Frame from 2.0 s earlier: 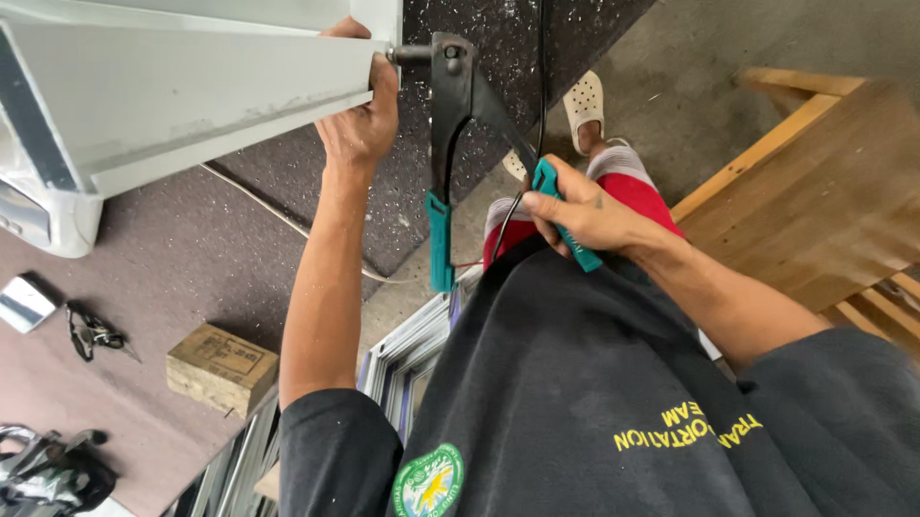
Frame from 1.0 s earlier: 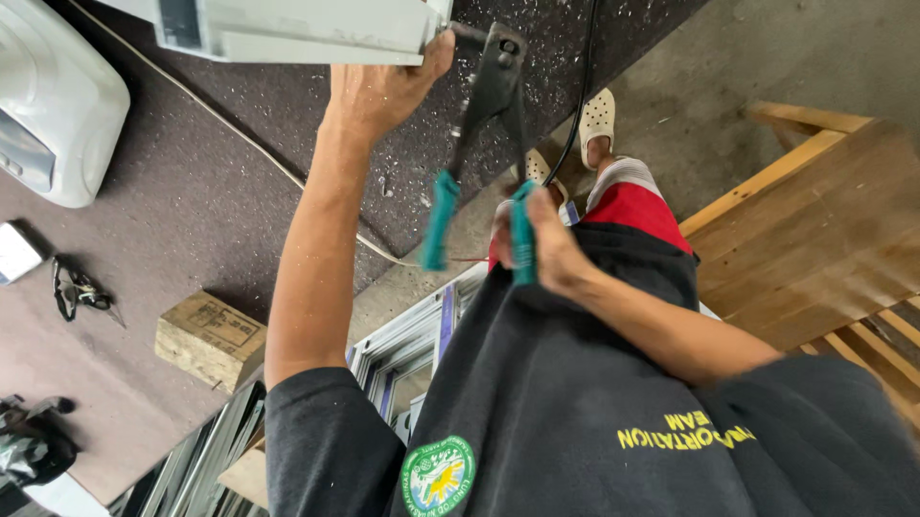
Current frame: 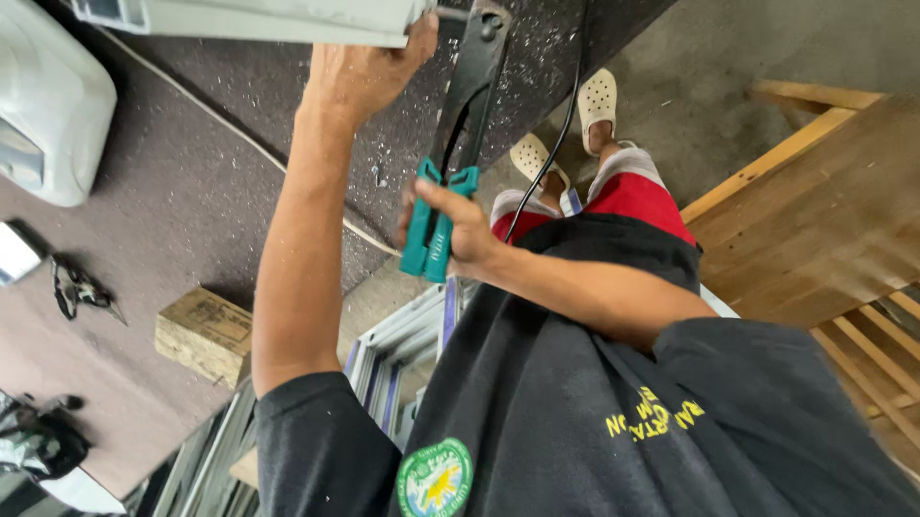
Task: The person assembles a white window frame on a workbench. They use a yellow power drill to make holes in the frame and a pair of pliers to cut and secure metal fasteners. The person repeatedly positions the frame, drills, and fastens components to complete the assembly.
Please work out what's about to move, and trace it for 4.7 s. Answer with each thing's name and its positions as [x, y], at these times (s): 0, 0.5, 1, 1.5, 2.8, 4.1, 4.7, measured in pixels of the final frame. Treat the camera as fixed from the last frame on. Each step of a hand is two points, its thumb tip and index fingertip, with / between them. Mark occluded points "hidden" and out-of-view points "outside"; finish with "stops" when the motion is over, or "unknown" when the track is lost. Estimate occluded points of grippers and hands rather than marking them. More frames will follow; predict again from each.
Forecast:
teal-handled rivet pliers: [459, 141] [865, 90] outside outside hidden hidden hidden
yellow power drill: hidden hidden hidden hidden outside [563, 114] [567, 109]
white window frame: [273, 17] outside outside outside outside outside outside
left hand: [426, 19]/[413, 24] [419, 30]/outside [430, 47]/[383, 1] [443, 80]/[388, 31] [317, 24]/outside [301, 3]/outside outside
right hand: [427, 188]/[413, 200] [794, 197]/[820, 215] outside outside [694, 80]/[690, 3] [604, 159]/[595, 145] [608, 152]/[603, 136]

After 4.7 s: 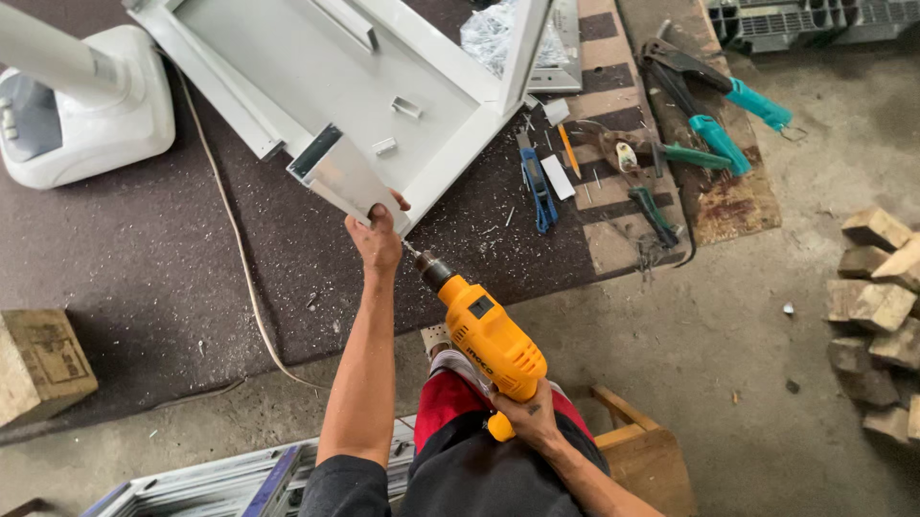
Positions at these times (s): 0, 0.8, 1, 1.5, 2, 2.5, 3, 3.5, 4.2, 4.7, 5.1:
yellow power drill: [486, 333] [494, 331] [492, 326] [484, 326] [483, 323] [483, 318] [581, 300] [439, 325] [207, 333] [179, 318] [179, 318]
white window frame: [367, 89] [358, 90] [355, 88] [380, 138] [378, 150] [372, 131] [360, 138] [350, 90] stops
left hand: [377, 207]/[396, 200] [366, 210]/[388, 198] [364, 210]/[388, 200] [375, 200]/[401, 195] [369, 198]/[394, 196] [373, 202]/[394, 198] [383, 208]/[400, 203] [448, 355]/[393, 312] [177, 319]/[173, 350] [351, 178]/[346, 159] [527, 64]/[532, 64]
right hand: [492, 391]/[492, 378] [495, 388]/[493, 369] [493, 385]/[493, 369] [489, 384]/[491, 367] [489, 378]/[488, 364] [489, 380]/[487, 363] [567, 372]/[560, 335] [475, 385]/[462, 347] [577, 251]/[584, 226] [660, 127]/[681, 105] [666, 131]/[726, 88]

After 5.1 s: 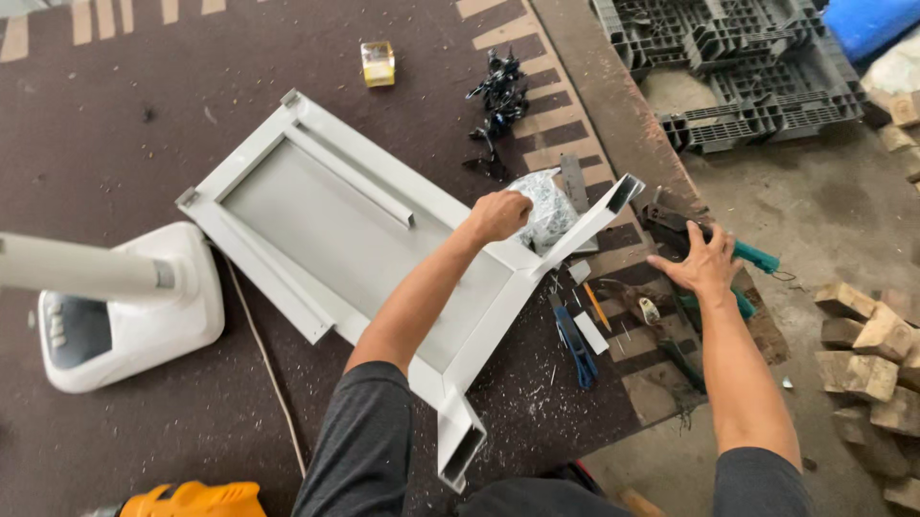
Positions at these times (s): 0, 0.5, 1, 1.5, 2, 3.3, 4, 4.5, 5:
teal-handled rivet pliers: [704, 253] [710, 254] [740, 317] [663, 420] outside outside outside outside outside
small metal rivet: hidden hidden [471, 213] [450, 315] [410, 514] [393, 516] [420, 514] [425, 499] [436, 433]
left hand: [521, 212]/[525, 210] [506, 210]/[506, 214] [487, 204]/[485, 199] [272, 378]/[258, 370] outside/[406, 499] outside/[395, 507] outside/[424, 503] [417, 493]/[426, 493] [424, 428]/[429, 431]
right hand: [649, 255]/[691, 217] [663, 253]/[698, 216] [714, 300]/[746, 269] [667, 376]/[640, 345] outside/[508, 498] outside outside outside/[499, 493] outside/[469, 474]

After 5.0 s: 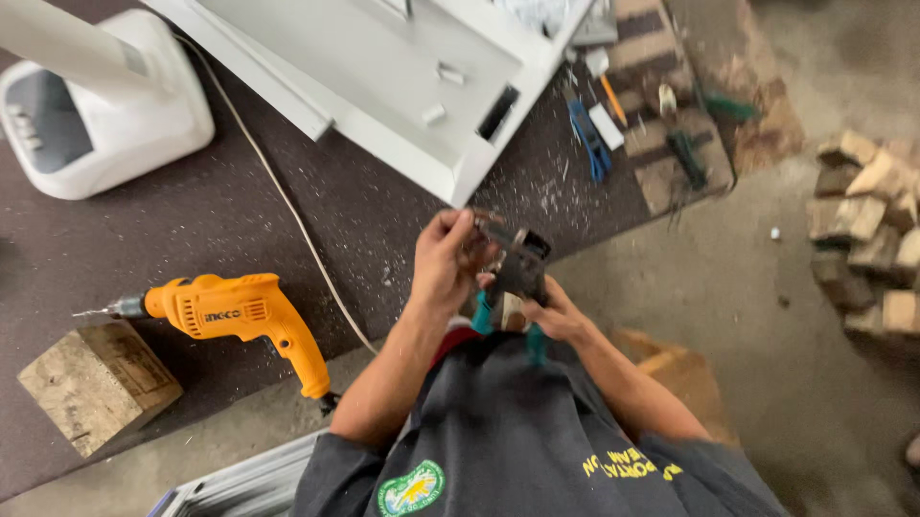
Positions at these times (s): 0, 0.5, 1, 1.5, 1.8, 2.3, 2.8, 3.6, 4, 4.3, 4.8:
teal-handled rivet pliers: [515, 284] [500, 316] [481, 315] [485, 328] [486, 310] [480, 304] [471, 296] [472, 298] [492, 296] [476, 295] [480, 296]
white window frame: [395, 60] [395, 60] [435, 146] [418, 103] [419, 67] [390, 58] [389, 61] [388, 62] [381, 64] [385, 60] [405, 72]
small metal rivet: [476, 218] [501, 232] hidden hidden hidden hidden hidden hidden hidden hidden hidden
left hand: [465, 212]/[469, 218] [464, 228]/[457, 204] [476, 242]/[473, 225] [477, 240]/[479, 222] [482, 247]/[485, 216] [500, 257]/[462, 204] [502, 252]/[462, 204] [501, 251]/[457, 207] [497, 251]/[450, 207] [498, 250]/[452, 206] [496, 244]/[454, 197]
right hand: [522, 307]/[502, 273] [526, 299]/[490, 296] [509, 289]/[471, 291] [492, 294]/[476, 298] [488, 289]/[477, 294] [505, 297]/[489, 322] [486, 297]/[440, 305] [463, 292]/[430, 307] [530, 309]/[479, 308] [486, 294]/[438, 306] [492, 316]/[449, 315]

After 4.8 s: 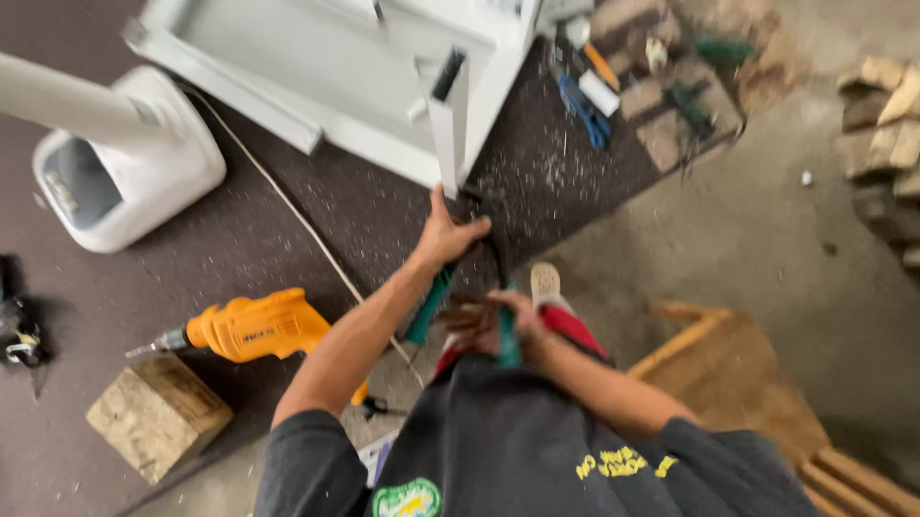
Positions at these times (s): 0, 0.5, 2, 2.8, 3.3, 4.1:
teal-handled rivet pliers: [477, 273] [469, 266] outside [760, 15] stops
white window frame: [359, 57] [373, 102] [377, 41] [371, 48] [440, 68] [500, 68]
white aluminum profile piece: [230, 98] [230, 98] [230, 98] [230, 98] [230, 98] [402, 175]
left hand: [486, 218]/[437, 177] [482, 224]/[429, 188] [480, 209]/[469, 196] [493, 200]/[484, 185] [440, 170]/[424, 153] [420, 208]/[405, 171]
right hand: [491, 292]/[448, 298] [453, 289]/[438, 301] [737, 53]/[760, 11] [500, 126]/[501, 117] [595, 88]/[592, 82] [687, 54]/[701, 36]

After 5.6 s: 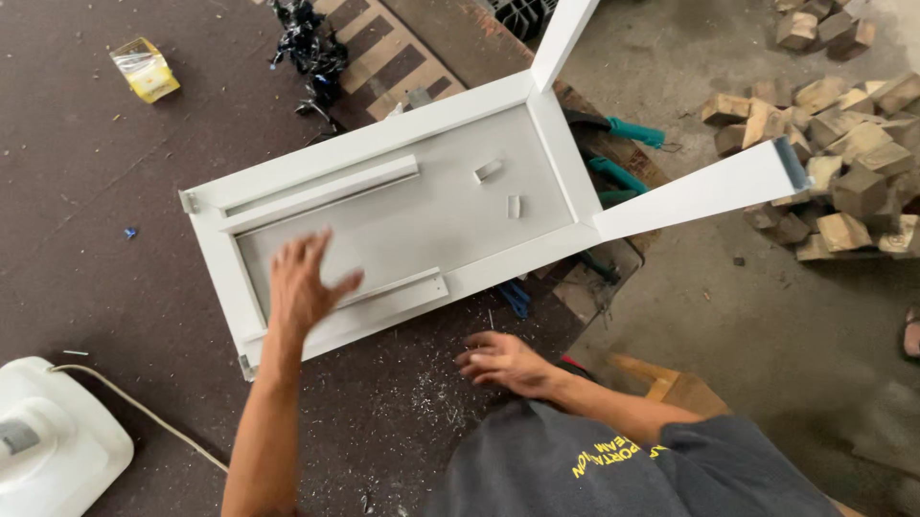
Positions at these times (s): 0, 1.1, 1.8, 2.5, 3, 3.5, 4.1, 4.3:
white window frame: [395, 223] [371, 267] [330, 271] [289, 301] stops
white aluminum profile piece: [356, 313] [356, 313] [356, 313] [403, 248] [341, 308] stops
white aluminum profile piece: [322, 195] [322, 195] [322, 195] [345, 322] [397, 341] [364, 373] outside outside
left hand: [362, 278]/[328, 230] [286, 260]/[237, 253] [326, 362]/[291, 392] [400, 352]/[361, 345] [425, 442]/[405, 398] outside outside outside
right hand: [474, 357]/[466, 341] [468, 314]/[465, 274] [400, 207]/[383, 190] [447, 289]/[429, 247] [407, 340]/[400, 263] [428, 352]/[424, 313] [421, 472]/[412, 438] [417, 513]/[411, 464]

